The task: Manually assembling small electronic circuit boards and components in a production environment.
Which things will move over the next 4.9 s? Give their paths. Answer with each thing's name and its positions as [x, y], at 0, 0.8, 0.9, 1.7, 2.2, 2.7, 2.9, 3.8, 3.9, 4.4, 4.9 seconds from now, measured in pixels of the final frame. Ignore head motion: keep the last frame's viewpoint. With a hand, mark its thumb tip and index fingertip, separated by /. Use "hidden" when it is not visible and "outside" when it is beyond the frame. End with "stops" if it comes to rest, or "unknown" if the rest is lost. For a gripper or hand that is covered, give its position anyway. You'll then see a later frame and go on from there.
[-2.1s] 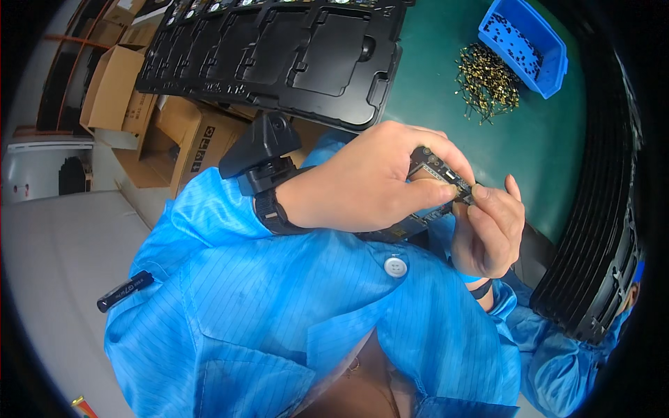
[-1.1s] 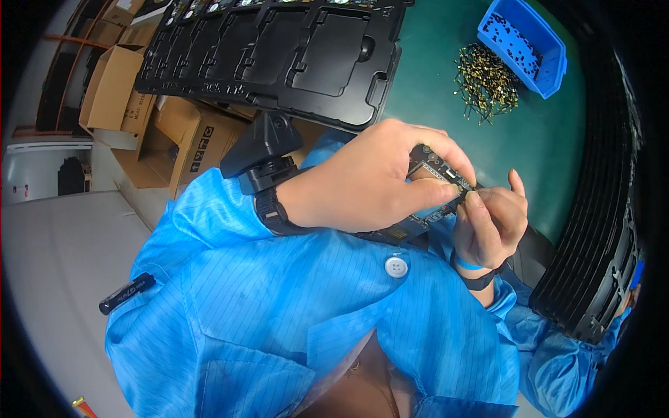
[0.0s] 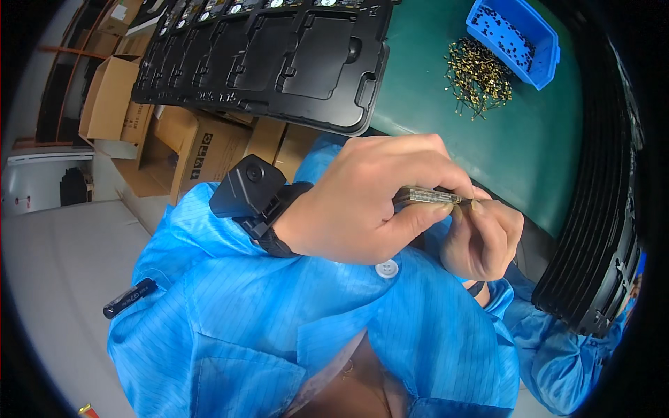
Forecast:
black circuit board: [429, 198] [426, 192] [426, 192] [424, 185] [423, 184] [420, 187] [420, 189] [429, 184] [429, 185] [432, 195] [429, 199]
left hand: [448, 210]/[459, 191] [441, 211]/[459, 189] [440, 211]/[459, 190] [441, 207]/[453, 180] [438, 206]/[451, 180] [433, 195]/[447, 174] [433, 196]/[447, 175] [444, 205]/[455, 176] [445, 205]/[456, 176] [450, 206]/[460, 179] [447, 207]/[456, 183]
right hand: [439, 201]/[462, 204] [438, 207]/[454, 202] [437, 206]/[454, 202] [438, 200]/[457, 189] [441, 202]/[452, 190] [433, 208]/[443, 189] [432, 211]/[446, 194] [438, 210]/[464, 186] [437, 211]/[464, 186] [435, 215]/[461, 192] [431, 217]/[458, 195]

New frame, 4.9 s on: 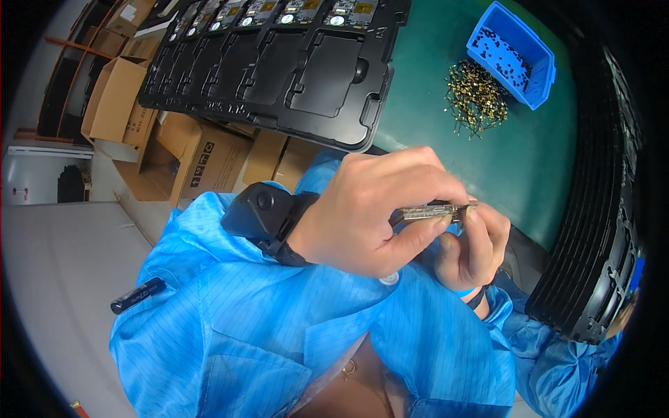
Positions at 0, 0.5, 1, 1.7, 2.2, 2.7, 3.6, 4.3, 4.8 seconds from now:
black circuit board: [429, 213] [426, 214] [428, 212] [420, 208] [417, 206] [416, 210] [396, 207] [425, 176] [344, 39]
left hand: [445, 220]/[453, 198] [441, 222]/[451, 200] [441, 222]/[451, 201] [437, 209]/[448, 200] [436, 207]/[445, 200] [436, 214]/[446, 204] [433, 184]/[444, 160] [415, 224]/[427, 160] [349, 39]/[350, 35]
right hand: [429, 230]/[454, 210] [426, 234]/[452, 213] [444, 230]/[473, 204] [463, 210]/[458, 199] [459, 208]/[454, 197] [457, 211]/[454, 202] [456, 192]/[447, 172] [482, 159]/[473, 164] [454, 174]/[480, 142]

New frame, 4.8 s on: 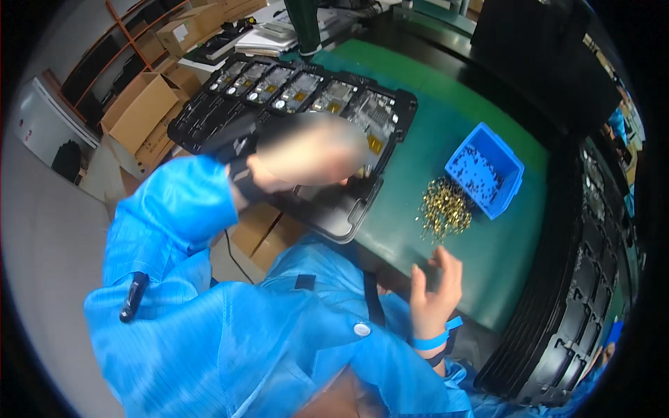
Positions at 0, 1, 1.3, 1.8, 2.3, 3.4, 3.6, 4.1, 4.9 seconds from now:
black circuit board: [350, 157] [404, 65] [404, 65] [404, 65] [404, 65] hidden hidden hidden hidden
black circuit board: [374, 120] [374, 120] [374, 120] [374, 120] [378, 114] [377, 269] [380, 269] [380, 270] [374, 278]
short black cable with gold connectors: hidden hidden hidden hidden hidden hidden hidden [443, 220] [411, 272]
left hand: [353, 155]/[356, 149] [355, 227]/[381, 198] [350, 253]/[357, 203] [311, 132]/[308, 106] [383, 122]/[363, 95] [375, 268]/[390, 249] [377, 271]/[392, 250] [377, 272]/[393, 250] [372, 273]/[402, 254]
right hand: [414, 270]/[439, 247] [401, 251]/[417, 233] [406, 247]/[421, 226] [414, 248]/[425, 227] [461, 251]/[475, 234] [430, 239]/[448, 232] [435, 228]/[448, 227] [447, 220]/[453, 221] [410, 275]/[422, 270]

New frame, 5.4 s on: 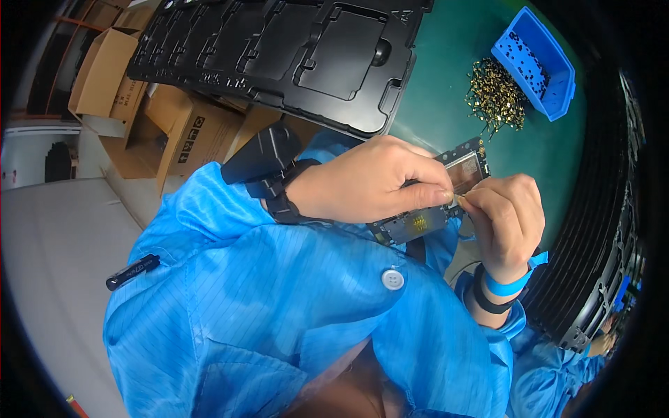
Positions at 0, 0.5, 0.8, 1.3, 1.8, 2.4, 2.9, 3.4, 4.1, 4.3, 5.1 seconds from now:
black circuit board: [429, 194] [433, 169] [433, 170] [434, 183] [466, 171] [415, 177] [411, 190] [425, 219] [394, 189] [400, 203] [419, 213]
short black cable with gold connectors: [457, 198] [460, 184] [451, 188] [495, 175] [510, 174] [493, 179] [475, 184] [476, 186] [477, 189] [471, 188] [476, 181]
left hand: [440, 203]/[444, 197] [434, 188]/[440, 177] [431, 195]/[443, 179] [438, 178]/[454, 163] [423, 176]/[445, 102] [437, 165]/[446, 150] [423, 187]/[441, 152] [434, 201]/[452, 169] [433, 188]/[440, 170] [442, 203]/[442, 184] [466, 201]/[466, 157]
right hand: [461, 205]/[477, 194] [453, 192]/[462, 182] [449, 193]/[453, 188] [507, 165]/[497, 167] [509, 178]/[504, 173] [471, 189]/[459, 184] [473, 190]/[474, 187] [472, 202]/[475, 202] [481, 189]/[484, 190] [470, 192]/[477, 188] [476, 185]/[481, 183]

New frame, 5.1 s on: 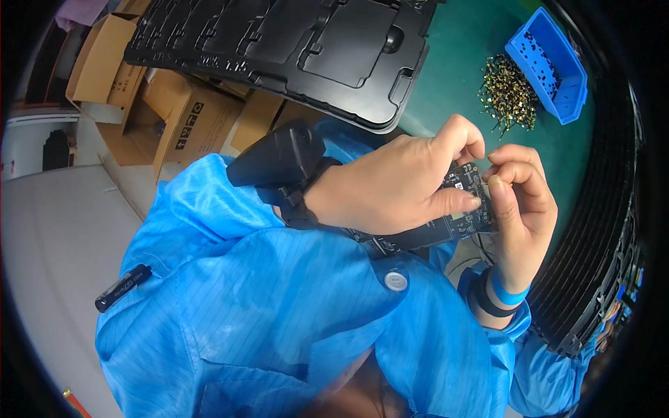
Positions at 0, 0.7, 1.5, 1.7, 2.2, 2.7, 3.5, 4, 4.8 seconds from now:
black circuit board: [426, 211] [419, 215] [419, 208] [414, 210] [413, 211] [413, 212] [422, 221] [416, 187] [410, 205]
short black cable with gold connectors: [487, 180] [489, 180] [492, 178] [475, 179] [473, 174] [471, 178] [489, 189] [514, 190] [470, 178]
left hand: [476, 200]/[478, 153] [471, 190]/[475, 184] [458, 182]/[465, 167] [456, 195]/[450, 180] [460, 195]/[442, 184] [460, 195]/[443, 183] [456, 156]/[479, 204] [445, 212]/[460, 155] [443, 199]/[445, 175]
right hand: [486, 183]/[492, 182] [484, 182]/[496, 173] [489, 176]/[494, 176] [475, 182]/[477, 179] [472, 181]/[478, 179] [471, 180]/[480, 178] [495, 194]/[488, 193] [522, 194]/[514, 188] [469, 184]/[473, 181]

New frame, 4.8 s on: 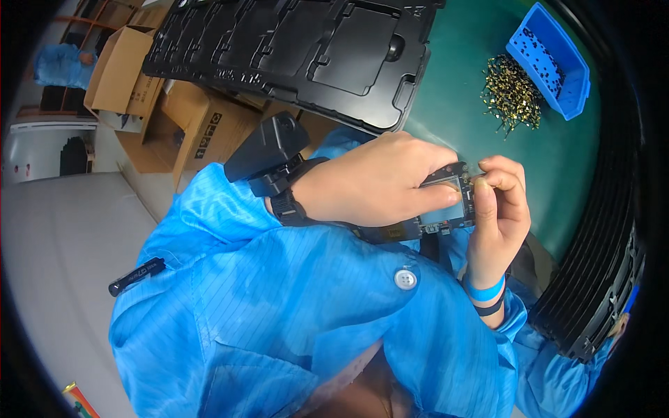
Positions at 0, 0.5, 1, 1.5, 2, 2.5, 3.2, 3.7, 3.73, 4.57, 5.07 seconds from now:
black circuit board: [416, 207] [418, 192] [431, 113] [447, 141] [408, 142] [401, 157] [441, 178] [412, 190] [411, 189] [412, 198] [413, 203]
short black cable with gold connectors: [474, 179] [491, 182] [440, 202] [435, 197] hidden hidden [416, 241] [443, 210] [443, 211] [479, 186] [469, 187]
left hand: [447, 199]/[450, 177] [452, 172]/[454, 157] [406, 84]/[397, 66] [401, 89]/[410, 70] [379, 122]/[409, 40] [402, 152]/[445, 97] [487, 199]/[459, 92] [468, 167]/[460, 129] [462, 167]/[458, 129] [448, 196]/[454, 179] [451, 203]/[451, 186]
right hand: [472, 185]/[476, 182] [492, 183]/[492, 180] [440, 204]/[443, 198] [442, 201]/[450, 193] [439, 215]/[442, 207] [468, 201]/[476, 200] [416, 250]/[424, 237] [441, 213]/[448, 211] [442, 215]/[449, 212] [482, 196]/[484, 193] [473, 194]/[476, 190]

